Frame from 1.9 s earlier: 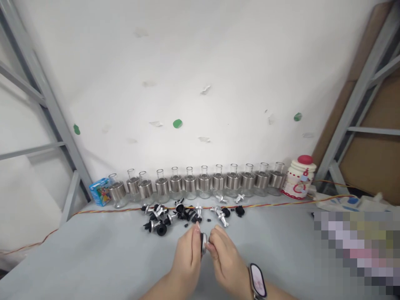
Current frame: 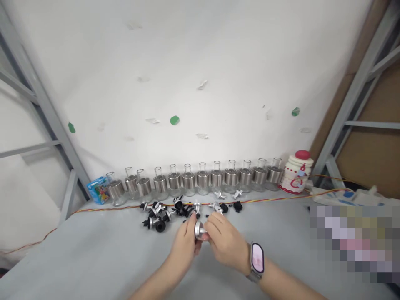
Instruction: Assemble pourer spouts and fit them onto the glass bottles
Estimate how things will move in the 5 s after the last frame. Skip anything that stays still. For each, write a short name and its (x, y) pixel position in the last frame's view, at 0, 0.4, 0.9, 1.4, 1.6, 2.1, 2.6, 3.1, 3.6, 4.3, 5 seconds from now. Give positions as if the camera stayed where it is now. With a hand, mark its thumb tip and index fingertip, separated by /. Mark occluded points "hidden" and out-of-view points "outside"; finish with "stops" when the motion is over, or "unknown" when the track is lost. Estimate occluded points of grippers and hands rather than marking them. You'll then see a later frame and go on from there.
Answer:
silver pourer spout with black stopper: (199, 230) (199, 236) (199, 233) (206, 221) (202, 226) (184, 210) (186, 213) (199, 222) (202, 226) (204, 227) (200, 226)
left hand: (198, 212)/(196, 233) (194, 222)/(197, 242) (195, 224)/(199, 236) (191, 210)/(197, 217) (205, 231)/(207, 216) (189, 211)/(187, 204) (191, 214)/(190, 207) (208, 225)/(205, 222) (211, 229)/(207, 227) (210, 228)/(209, 227) (206, 224)/(207, 222)
right hand: (208, 231)/(207, 240) (210, 239)/(207, 249) (202, 225)/(207, 241) (208, 209)/(217, 232) (204, 215)/(209, 233) (209, 216)/(205, 213) (207, 213)/(204, 215) (211, 212)/(210, 210) (210, 216)/(210, 214) (210, 216)/(210, 216) (212, 222)/(200, 212)

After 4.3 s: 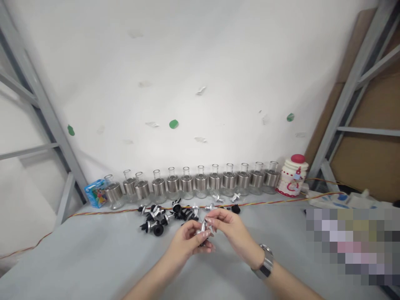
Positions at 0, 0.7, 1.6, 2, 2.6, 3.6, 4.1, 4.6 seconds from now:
silver pourer spout with black stopper: (202, 231) (199, 229) (166, 218) (167, 219) (168, 220) (168, 219) (173, 222) (192, 229)
black spout lever: hidden hidden hidden hidden hidden hidden (199, 209) (204, 232)
left hand: (209, 231)/(207, 231) (204, 227)/(205, 226) (167, 203)/(169, 213) (167, 203)/(170, 212) (168, 203)/(172, 213) (169, 203)/(173, 213) (177, 205)/(178, 216) (203, 225)/(198, 235)
right hand: (209, 219)/(208, 219) (210, 225)/(198, 216) (189, 218)/(188, 216) (187, 215)/(187, 217) (188, 216)/(187, 217) (196, 213)/(190, 212) (203, 207)/(197, 210) (207, 236)/(198, 215)

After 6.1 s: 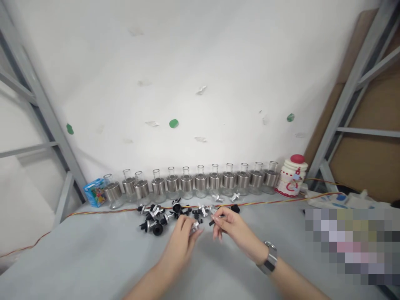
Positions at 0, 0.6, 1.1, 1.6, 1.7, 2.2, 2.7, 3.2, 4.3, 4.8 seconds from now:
silver pourer spout with black stopper: (193, 227) (192, 231) (200, 239) (201, 241) (201, 241) (205, 240) (206, 244) (191, 241) hidden hidden
black spout lever: (212, 223) (205, 230) (205, 236) (205, 238) (205, 238) (205, 237) (207, 236) (195, 232) hidden hidden
left hand: (199, 229)/(200, 228) (199, 229)/(200, 239) (208, 246)/(206, 239) (205, 242)/(208, 242) (205, 243)/(209, 242) (205, 241)/(211, 243) (205, 233)/(209, 242) (197, 220)/(193, 239) (167, 218)/(167, 209) (178, 219)/(184, 213)
right hand: (214, 215)/(216, 219) (208, 222)/(208, 233) (210, 224)/(215, 238) (208, 224)/(215, 238) (208, 225)/(216, 239) (210, 230)/(213, 242) (209, 229)/(212, 241) (210, 230)/(204, 233) (228, 205)/(225, 199) (222, 212)/(218, 208)

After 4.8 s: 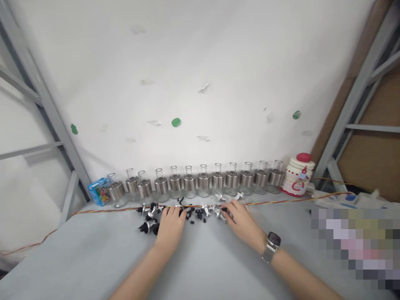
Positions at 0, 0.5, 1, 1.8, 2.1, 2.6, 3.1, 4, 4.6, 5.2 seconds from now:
silver pourer spout: (220, 214) (218, 213) (214, 215) (205, 229) (205, 231) (204, 239) (202, 242) (202, 240) (200, 243) (201, 233)
black ribbed stopper: (185, 215) (185, 216) (192, 215) (198, 227) (197, 231) (199, 239) (199, 242) (198, 240) (197, 237) (196, 234)
left hand: (182, 218)/(188, 212) (187, 217)/(190, 210) (198, 219)/(196, 209) (196, 219)/(197, 231) (195, 219)/(197, 240) (195, 229)/(203, 233) (198, 233)/(205, 240) (199, 220)/(199, 243) (193, 226)/(195, 247) (195, 215)/(193, 243)
right hand: (225, 212)/(221, 208) (226, 216)/(220, 209) (215, 222)/(213, 212) (209, 235)/(207, 241) (210, 230)/(208, 238) (213, 241)/(206, 247) (212, 245)/(205, 253) (207, 249)/(204, 236) (211, 246)/(206, 257) (207, 230)/(205, 235)

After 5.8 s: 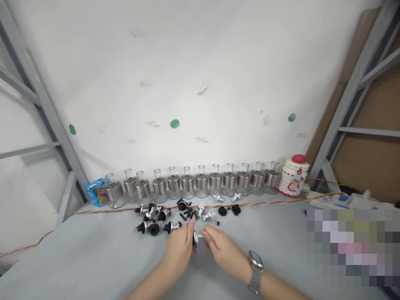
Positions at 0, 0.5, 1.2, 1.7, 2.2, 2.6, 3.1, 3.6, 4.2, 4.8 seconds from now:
silver pourer spout: (198, 238) (196, 223) (199, 228) (205, 233) (206, 235) (205, 233) (203, 236) (209, 243) (168, 210) (174, 215)
black ribbed stopper: (193, 238) (190, 223) (193, 230) (203, 244) (204, 245) (202, 244) (202, 251) (202, 258) (186, 238) (173, 222)
small black spout cap: (217, 223) (215, 221) (212, 218) (209, 221) (207, 222) (210, 226) (211, 232) hidden hidden hidden
black spout lever: (182, 216) (182, 216) (182, 216) (182, 216) (182, 216) (182, 216) (182, 216) (182, 216) (182, 216) (194, 214)
left hand: (195, 221)/(198, 242) (201, 223)/(199, 218) (207, 231)/(203, 230) (207, 228)/(211, 236) (204, 227)/(210, 235) (206, 229)/(208, 238) (210, 237)/(210, 245) (214, 245)/(218, 253) (168, 200)/(173, 204) (175, 203)/(178, 214)
right hand: (204, 233)/(205, 245) (219, 219)/(218, 217) (213, 219)/(214, 221) (210, 220)/(211, 220) (212, 223)/(211, 225) (215, 227)/(211, 231) (215, 230)/(213, 236) (210, 239)/(217, 248) (190, 218)/(188, 217) (196, 214)/(199, 220)

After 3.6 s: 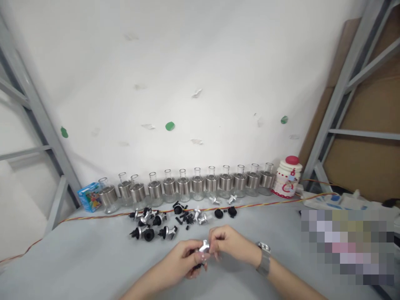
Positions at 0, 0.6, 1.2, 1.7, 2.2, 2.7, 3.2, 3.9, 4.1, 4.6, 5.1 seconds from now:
silver pourer spout: (204, 247) (162, 215) (169, 220) (184, 229) (184, 230) (198, 245) stops
black ribbed stopper: (198, 264) (181, 244) (168, 227) (180, 235) (181, 237) hidden hidden hidden hidden hidden hidden
black spout lever: (179, 220) (179, 220) (190, 218) (204, 231) (200, 241) stops
left hand: (209, 250)/(214, 258) (163, 205)/(168, 208) (170, 207)/(173, 218) (200, 232)/(191, 232) (199, 234)/(189, 233) (203, 248)/(202, 240) (201, 247)/(202, 243) (202, 249)/(203, 246) (202, 250)/(202, 245) (201, 248)/(204, 247) (198, 244)/(204, 248)
right hand: (206, 244)/(213, 253) (185, 222)/(184, 221) (192, 218)/(194, 224) (209, 227)/(211, 234) (203, 238)/(208, 242) (209, 233)/(213, 240) (208, 231)/(211, 239) (209, 229)/(212, 238) (210, 230)/(214, 239) (207, 232)/(210, 241) (207, 231)/(209, 240)

